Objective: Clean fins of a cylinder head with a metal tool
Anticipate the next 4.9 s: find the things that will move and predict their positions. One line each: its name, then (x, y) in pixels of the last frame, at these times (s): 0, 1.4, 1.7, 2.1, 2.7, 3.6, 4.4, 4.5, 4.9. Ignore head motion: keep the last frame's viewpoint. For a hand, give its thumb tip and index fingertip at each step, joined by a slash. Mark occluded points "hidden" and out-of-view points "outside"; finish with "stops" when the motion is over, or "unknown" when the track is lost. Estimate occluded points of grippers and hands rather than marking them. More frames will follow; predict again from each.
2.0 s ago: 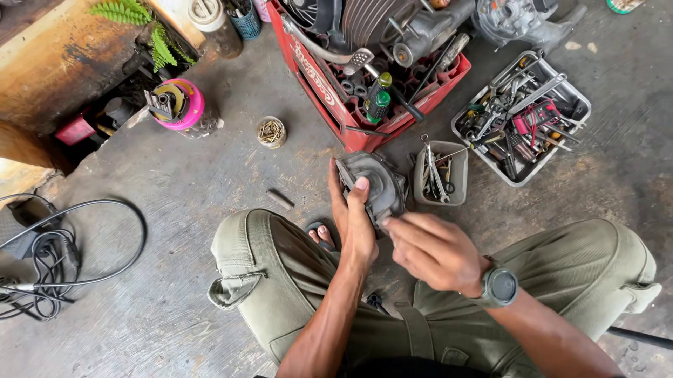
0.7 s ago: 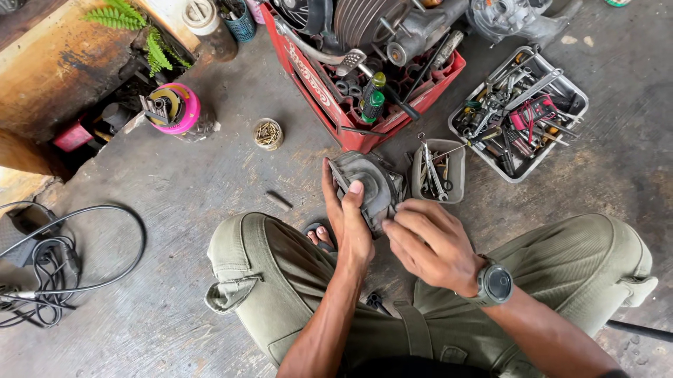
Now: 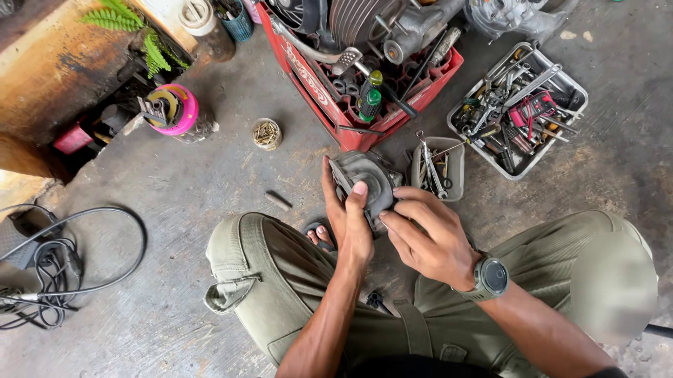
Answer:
left hand: (360, 183)/(322, 154) (349, 174)/(328, 164) (352, 176)/(322, 160) (351, 179)/(320, 160) (351, 180)/(318, 157) (344, 177)/(310, 153) (350, 177)/(317, 151) stops
right hand: (390, 218)/(382, 216) (397, 219)/(383, 220) (392, 220)/(377, 221) (387, 224)/(377, 226) (393, 217)/(381, 214) (388, 230)/(373, 225) (385, 236)/(375, 227) (387, 224)/(375, 223) (388, 227)/(373, 227)

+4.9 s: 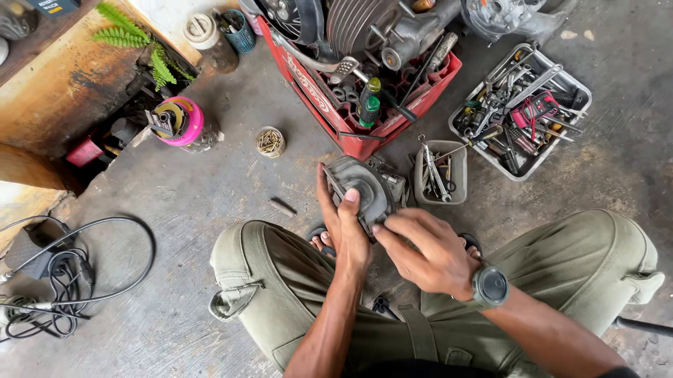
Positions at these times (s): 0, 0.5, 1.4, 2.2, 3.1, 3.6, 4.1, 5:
grey finned cylinder head: (359, 193) (358, 192) (356, 193) (359, 191) (368, 176) (404, 167) (400, 163) (371, 167)
small flat grey scraper: (377, 224) (378, 225) (379, 220) (415, 198) (443, 184) (439, 206) (434, 206) (396, 195)
left hand: (351, 187)/(315, 159) (353, 184)/(314, 155) (342, 186)/(314, 163) (357, 198)/(306, 159) (330, 183)/(317, 144) (335, 138)/(401, 126) (336, 144)/(386, 131) (333, 175)/(365, 149)
right hand: (387, 233)/(372, 233) (384, 231)/(370, 219) (386, 229)/(375, 228) (428, 203)/(425, 185) (455, 190)/(454, 175) (450, 213)/(452, 198) (442, 212)/(443, 198) (408, 200)/(412, 186)

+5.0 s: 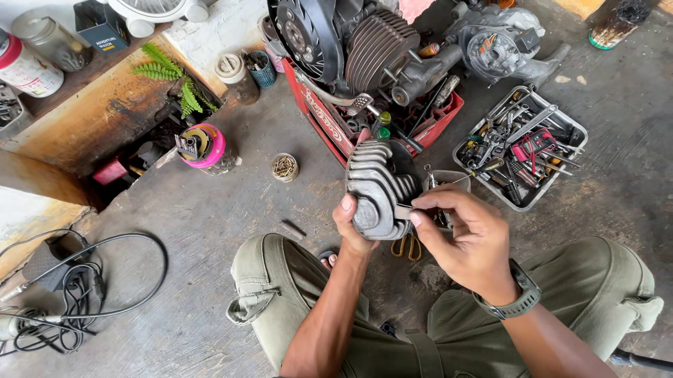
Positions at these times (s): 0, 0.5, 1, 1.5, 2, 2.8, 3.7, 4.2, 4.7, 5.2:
grey finned cylinder head: (381, 190) (379, 190) (381, 191) (383, 189) (384, 189) (389, 191) (399, 195) (395, 192) (390, 191) (387, 189)
small flat grey scraper: (405, 212) (404, 216) (407, 210) (409, 216) (410, 213) (416, 201) (425, 190) (424, 193) (419, 195) (418, 194)
left hand: (346, 196)/(376, 174) (354, 209)/(355, 134) (364, 216)/(354, 132) (361, 212)/(356, 135) (365, 212)/(355, 132) (377, 216)/(364, 133) (387, 215)/(373, 132) (385, 208)/(373, 132) (375, 196)/(371, 133) (372, 195)/(367, 134)
right hand: (415, 217)/(419, 204) (407, 219)/(411, 213) (416, 214)/(423, 216) (414, 221)/(411, 214) (418, 216)/(415, 209) (425, 203)/(414, 191) (439, 191)/(426, 175) (437, 200)/(422, 186) stops

